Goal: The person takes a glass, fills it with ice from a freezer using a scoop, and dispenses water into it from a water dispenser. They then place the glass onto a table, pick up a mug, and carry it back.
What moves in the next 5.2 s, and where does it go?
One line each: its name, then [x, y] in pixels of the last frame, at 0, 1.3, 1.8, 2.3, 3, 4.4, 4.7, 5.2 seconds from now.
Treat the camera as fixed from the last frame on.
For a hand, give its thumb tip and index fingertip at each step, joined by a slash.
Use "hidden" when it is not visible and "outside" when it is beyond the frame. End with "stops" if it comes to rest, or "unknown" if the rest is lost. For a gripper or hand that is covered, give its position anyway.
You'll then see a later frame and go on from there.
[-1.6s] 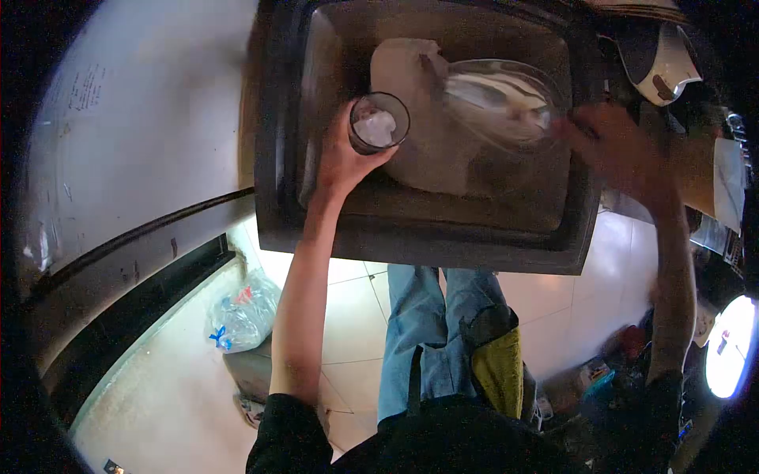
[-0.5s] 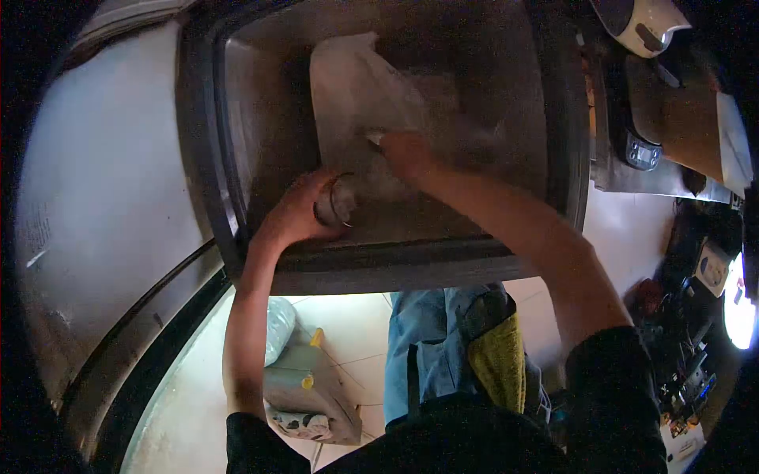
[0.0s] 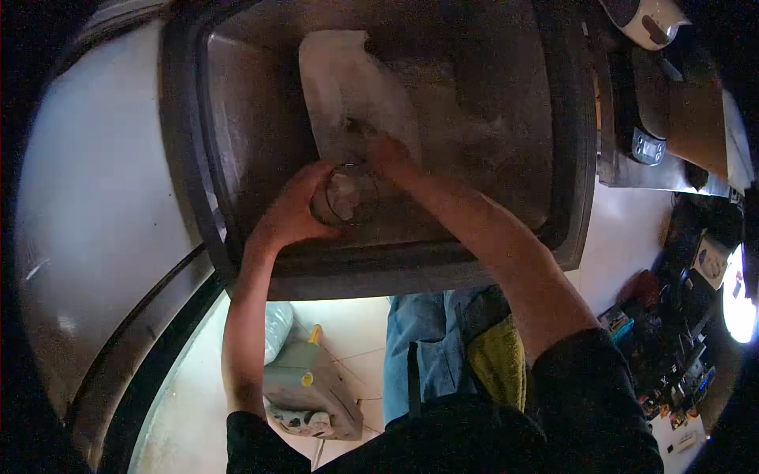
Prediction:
clear drinking glass: [344, 194] [343, 195] [322, 166] [301, 149] [293, 155] [246, 215] [267, 200] [258, 433]
clear plastic ice scoop: [353, 126] [359, 130] [383, 113] [381, 142] [304, 204] [367, 148] [368, 148] [347, 235]
left hand: [344, 233]/[335, 165] [341, 227]/[341, 162] [337, 198]/[307, 134] [319, 173]/[281, 125] [315, 179]/[279, 130] [303, 235]/[223, 180] [325, 237]/[244, 183] [340, 459]/[200, 398]
right hand: [373, 155]/[376, 149] [394, 141]/[402, 136] [433, 136]/[445, 126] [471, 139]/[496, 158] [425, 163]/[476, 163] [398, 164]/[408, 157] [401, 157]/[400, 142] [576, 371]/[597, 332]

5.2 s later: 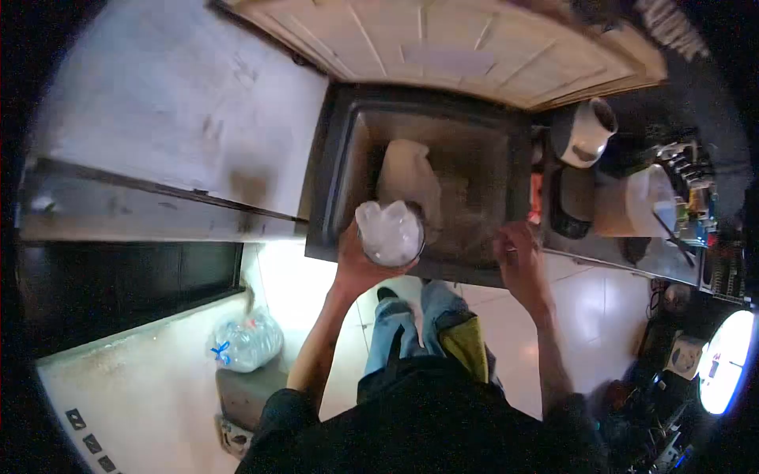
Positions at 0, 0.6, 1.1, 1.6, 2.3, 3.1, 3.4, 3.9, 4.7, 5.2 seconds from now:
clear drinking glass: [391, 236] [328, 374] [311, 387] [341, 389] [341, 399] [531, 470] outside [630, 451] [682, 405] [696, 387]
clear plastic ice scoop: [412, 227] [397, 276] [397, 276] hidden hidden hidden hidden hidden hidden hidden
beige chest freezer lid: [445, 50] [440, 32] [430, 129] [428, 178] [428, 183] [430, 168] [430, 168] [430, 168] [430, 168] hidden
left hand: [413, 264]/[380, 213] [354, 396]/[324, 348] [341, 405]/[308, 361] [365, 410]/[341, 362] [368, 413]/[348, 374] outside/[551, 460] outside/[579, 467] [617, 455]/[636, 438] [677, 410]/[684, 397] [692, 388]/[699, 382]
right hand: [500, 244]/[502, 226] outside [508, 229]/[515, 196] [447, 303]/[455, 291] [438, 297]/[440, 287] [504, 447]/[506, 445] outside [621, 465]/[642, 451] [681, 407]/[688, 403] [698, 385]/[699, 386]

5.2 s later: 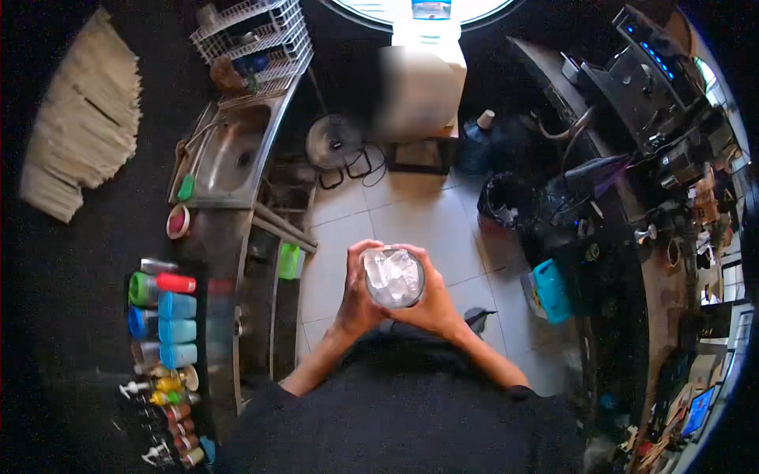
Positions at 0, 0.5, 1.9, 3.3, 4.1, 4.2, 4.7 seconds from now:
clear drinking glass: [394, 278] [452, 119] [436, 111] stops
left hand: [402, 291]/[385, 249] [433, 147]/[417, 110] [432, 96]/[443, 84] [434, 104]/[440, 86] stops
right hand: [377, 301]/[398, 242] [437, 129]/[454, 104] [431, 115]/[447, 111] [431, 112]/[446, 104] stops

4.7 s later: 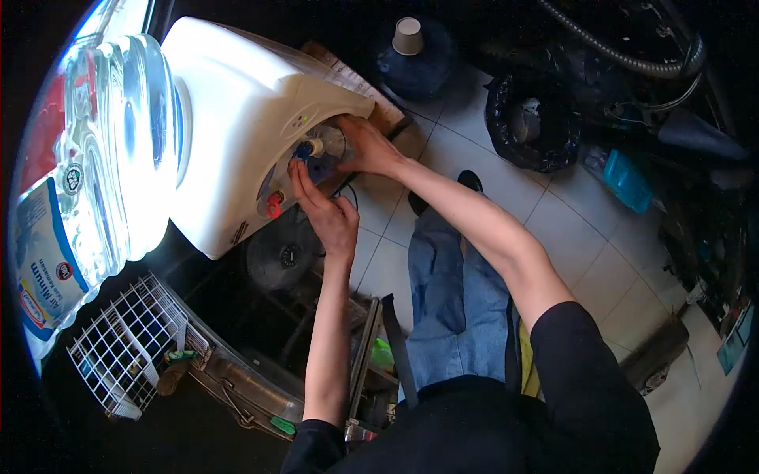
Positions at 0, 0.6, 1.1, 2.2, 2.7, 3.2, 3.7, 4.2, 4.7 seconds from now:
clear drinking glass: [330, 145] [330, 144] [329, 147] [336, 149] [348, 157] [348, 153] [343, 141] [340, 145] [337, 143]
right hand: [338, 169]/[331, 118] [337, 171]/[331, 117] [334, 173]/[328, 124] [345, 169]/[341, 122] [349, 178]/[356, 133] [331, 170]/[362, 130] [326, 159]/[360, 120] [328, 162]/[358, 128] [323, 160]/[354, 124]

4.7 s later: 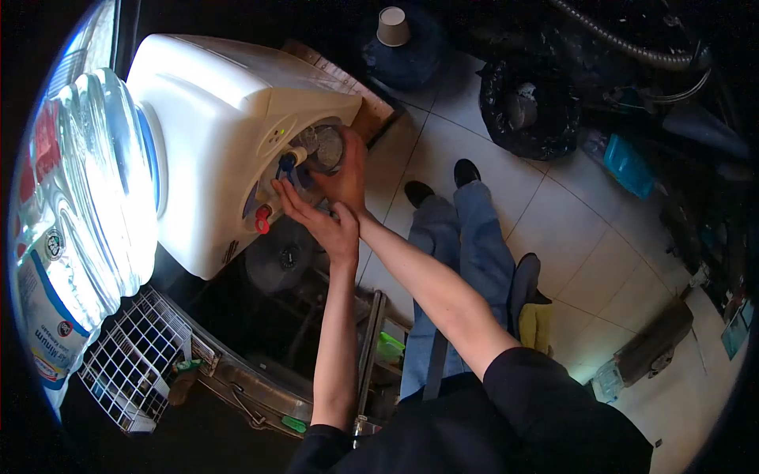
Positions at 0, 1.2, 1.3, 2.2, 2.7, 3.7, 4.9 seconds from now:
left hand: [331, 200]/[284, 178] [327, 202]/[282, 176] [329, 203]/[284, 177] [336, 194]/[283, 179] [332, 197]/[282, 179] [318, 200]/[279, 163] [323, 196]/[281, 166]
right hand: [310, 166]/[339, 127] [306, 167]/[327, 121] [306, 167]/[327, 120] [297, 174]/[316, 123] [301, 178]/[316, 125] [310, 179]/[319, 129] [313, 179]/[320, 129]

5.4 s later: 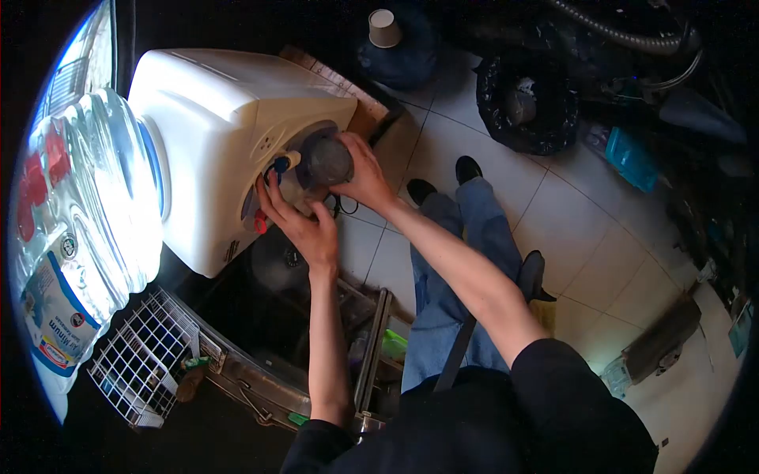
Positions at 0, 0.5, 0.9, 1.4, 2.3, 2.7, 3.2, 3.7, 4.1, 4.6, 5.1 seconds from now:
clear drinking glass: [330, 162] [405, 254] [507, 406] outside [625, 445] [647, 431] [668, 418] [692, 396] [706, 387] [720, 368] hidden
left hand: [309, 198]/[271, 172] [313, 261]/[271, 233] [417, 391]/[458, 385] [549, 461]/[591, 448] [614, 439]/[633, 426] [642, 425]/[651, 420] [665, 412]/[668, 410] [688, 392]/[692, 386] [703, 384]/[708, 382] [717, 366]/[720, 363] unknown
right hand: [329, 186]/[336, 136] [391, 280]/[405, 217] [474, 416]/[534, 390] outside/[605, 467] [626, 456]/[634, 452] [652, 437]/[652, 436] [671, 425]/[670, 425] [695, 400]/[695, 401] [708, 388]/[708, 390] unknown

